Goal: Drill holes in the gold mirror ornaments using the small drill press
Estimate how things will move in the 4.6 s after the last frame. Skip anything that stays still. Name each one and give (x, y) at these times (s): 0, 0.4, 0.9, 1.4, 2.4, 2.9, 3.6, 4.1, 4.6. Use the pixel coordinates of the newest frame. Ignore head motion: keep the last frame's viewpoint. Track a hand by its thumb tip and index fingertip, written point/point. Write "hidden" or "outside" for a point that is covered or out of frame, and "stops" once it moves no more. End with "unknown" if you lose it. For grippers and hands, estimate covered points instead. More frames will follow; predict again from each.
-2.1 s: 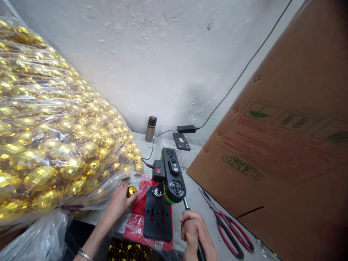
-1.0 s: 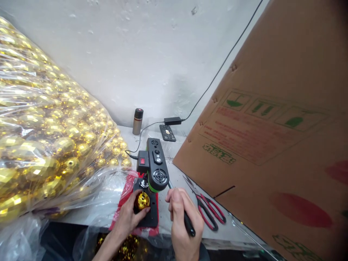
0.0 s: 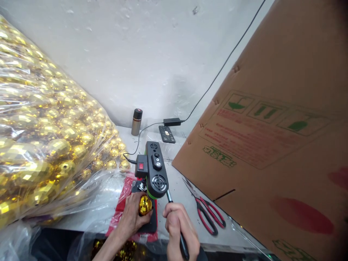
gold mirror ornament: (145, 205) (145, 206) (145, 206) (145, 206) (141, 217) hidden hidden hidden hidden
gold mirror ornament: hidden hidden hidden hidden hidden hidden (126, 193) (142, 203) (145, 204)
drill press lever with black grip: (178, 228) (173, 228) (173, 229) (172, 231) hidden hidden (182, 218) (179, 223) (179, 224)
left hand: (147, 210)/(145, 199) (148, 211)/(145, 200) (146, 210)/(145, 200) (147, 210)/(145, 200) (145, 232)/(141, 204) (127, 168)/(127, 165) (127, 188)/(128, 187) (143, 207)/(138, 193) (148, 211)/(145, 197)
right hand: (172, 212)/(162, 225) (173, 219)/(159, 231) (172, 220)/(159, 231) (171, 222)/(159, 231) unknown

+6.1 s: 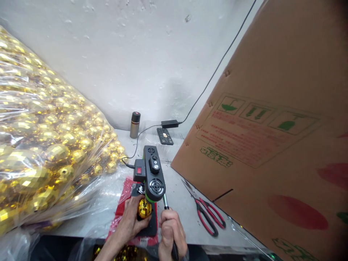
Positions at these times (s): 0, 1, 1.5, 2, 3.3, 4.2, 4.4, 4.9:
gold mirror ornament: hidden hidden hidden (119, 180) (144, 209) stops
drill press lever with black grip: (170, 231) (178, 224) (176, 224) (174, 224) (177, 227) (172, 230) stops
left hand: (147, 216)/(145, 203) (145, 220)/(145, 201) (110, 179)/(116, 174) (125, 180)/(122, 179) (149, 214)/(145, 201) (148, 216)/(145, 205) stops
right hand: (168, 223)/(157, 233) (173, 210)/(161, 223) unknown

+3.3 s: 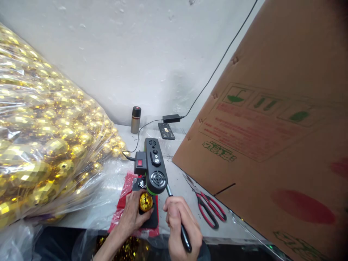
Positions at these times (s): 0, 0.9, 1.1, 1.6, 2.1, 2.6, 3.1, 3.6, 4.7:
gold mirror ornament: hidden hidden hidden hidden hidden hidden hidden (102, 168) (143, 204)
drill press lever with black grip: (179, 220) (173, 223) (172, 224) (172, 223) (172, 224) (169, 225) (171, 222) (174, 219) (180, 220)
left hand: (150, 208)/(146, 195) (150, 209)/(146, 199) (149, 209)/(146, 199) (150, 209)/(147, 199) (150, 209)/(146, 198) (149, 209)/(147, 194) (99, 187)/(106, 178) (105, 170)/(106, 168) (144, 211)/(142, 195)
right hand: (172, 206)/(163, 218) (172, 217)/(160, 227) (171, 217)/(160, 227) (171, 218)/(160, 227) (172, 219)/(160, 228) (168, 218)/(159, 225) unknown

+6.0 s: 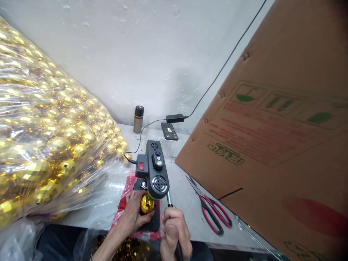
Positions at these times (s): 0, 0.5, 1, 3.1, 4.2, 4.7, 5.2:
gold mirror ornament: hidden hidden hidden (122, 194) (146, 207) (148, 205) (148, 205)
left hand: (149, 210)/(147, 198) (149, 211)/(147, 198) (149, 211)/(148, 199) (122, 186)/(125, 185) (146, 215)/(146, 197) (150, 213)/(149, 197) (149, 213)/(149, 198)

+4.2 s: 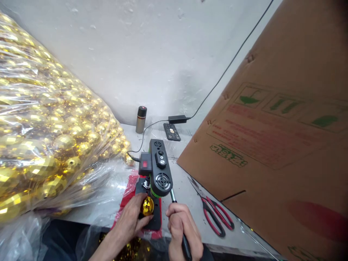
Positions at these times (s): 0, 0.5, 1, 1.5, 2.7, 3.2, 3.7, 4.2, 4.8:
gold mirror ornament: hidden hidden hidden hidden hidden hidden hidden (123, 180) (144, 202)
drill press lever with black grip: (181, 227) (179, 225) (178, 225) (178, 226) (167, 224) hidden hidden (181, 224) (184, 225)
left hand: (147, 214)/(148, 196) (151, 212)/(151, 196) (151, 213)/(151, 198) (150, 213)/(152, 198) (151, 212)/(151, 198) (127, 199)/(130, 188) unknown
right hand: (176, 214)/(166, 230) (176, 217)/(164, 231) (176, 219)/(165, 232) (176, 219)/(164, 231) (165, 223)/(156, 227) unknown

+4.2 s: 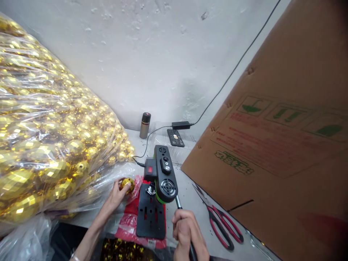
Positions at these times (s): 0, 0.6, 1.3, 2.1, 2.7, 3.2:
gold mirror ornament: (127, 186) (148, 209) (153, 210) stops
drill press lever with black grip: (186, 231) (190, 233) (187, 235) (183, 236) (182, 236) (178, 236)
left hand: (131, 183)/(129, 180) (151, 217)/(148, 199) (157, 217)/(155, 204) stops
right hand: (185, 217)/(172, 233) (183, 218)/(174, 230) (181, 222)/(171, 238) (181, 229)/(170, 241) (180, 229)/(170, 240) (179, 231)/(167, 241)

